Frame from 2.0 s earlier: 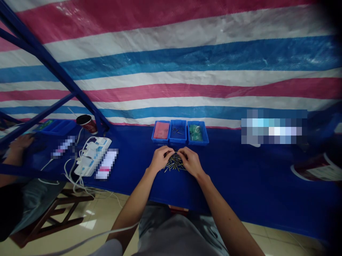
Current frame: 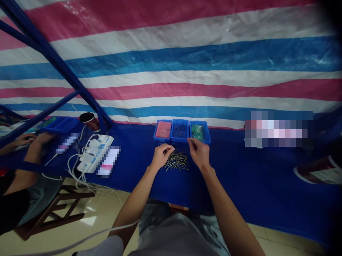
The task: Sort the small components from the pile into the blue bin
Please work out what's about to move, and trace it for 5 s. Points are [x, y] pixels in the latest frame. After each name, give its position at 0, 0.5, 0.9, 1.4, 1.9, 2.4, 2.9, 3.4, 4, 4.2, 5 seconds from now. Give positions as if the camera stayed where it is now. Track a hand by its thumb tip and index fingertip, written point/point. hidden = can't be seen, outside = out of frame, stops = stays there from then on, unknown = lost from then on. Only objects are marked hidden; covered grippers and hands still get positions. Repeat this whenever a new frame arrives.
right hand: [189, 141]/[187, 139] [188, 153]/[185, 152] [188, 153]/[186, 153] [187, 153]/[186, 154] [187, 153]/[186, 154] [187, 153]/[186, 153] [189, 151]/[187, 152] [183, 152]/[180, 154] stops

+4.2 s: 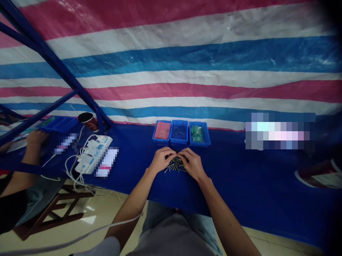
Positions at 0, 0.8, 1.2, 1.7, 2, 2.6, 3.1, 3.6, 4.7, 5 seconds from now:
right hand: [180, 155]/[177, 155] [180, 154]/[178, 154] [179, 155]/[177, 153] [179, 155]/[176, 154] [179, 155]/[176, 155] [178, 155]/[175, 155] [179, 155]/[176, 157] [180, 154]/[179, 159] [180, 154]/[183, 162] [180, 154]/[184, 163]

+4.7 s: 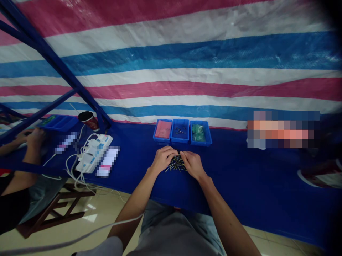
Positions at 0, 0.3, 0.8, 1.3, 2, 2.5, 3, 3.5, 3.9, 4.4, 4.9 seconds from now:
right hand: [181, 153]/[184, 162] [181, 153]/[186, 162] [182, 152]/[186, 161] [182, 152]/[185, 162] [182, 152]/[185, 162] [182, 152]/[185, 162] [182, 152]/[186, 161] [183, 152]/[187, 162] [183, 152]/[187, 161] [182, 153]/[186, 161] [182, 154]/[179, 155]

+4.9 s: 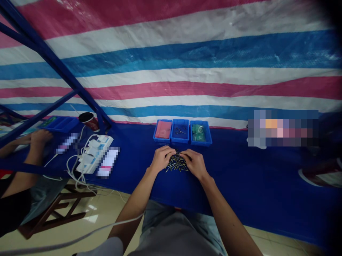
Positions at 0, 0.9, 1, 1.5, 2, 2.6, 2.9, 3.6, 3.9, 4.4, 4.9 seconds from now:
right hand: [182, 154]/[179, 155] [182, 154]/[179, 157] [182, 154]/[179, 157] [182, 155]/[178, 157] [182, 155]/[177, 156] [181, 156]/[176, 155] [181, 155]/[177, 155] [182, 153]/[184, 160] [182, 152]/[185, 161] stops

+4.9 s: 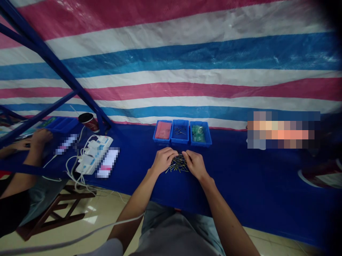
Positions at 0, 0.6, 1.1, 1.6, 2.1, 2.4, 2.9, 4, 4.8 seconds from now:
thin dark wire component: [180, 153] [181, 152] [184, 132] hidden hidden hidden hidden hidden hidden
thin dark wire component: hidden hidden hidden hidden hidden [188, 163] [179, 153] stops
left hand: [177, 154]/[179, 155] [175, 153]/[177, 154] [170, 149]/[171, 150] [169, 147]/[170, 149] [169, 148]/[171, 149] [172, 149]/[173, 151] [177, 155]/[178, 153] stops
right hand: [183, 153]/[187, 162] [188, 151]/[185, 153] [189, 135]/[187, 133] [190, 164]/[188, 165] [189, 164]/[187, 166] [191, 163]/[190, 163] [182, 152]/[180, 153] [179, 155]/[176, 153] [180, 154]/[176, 153]

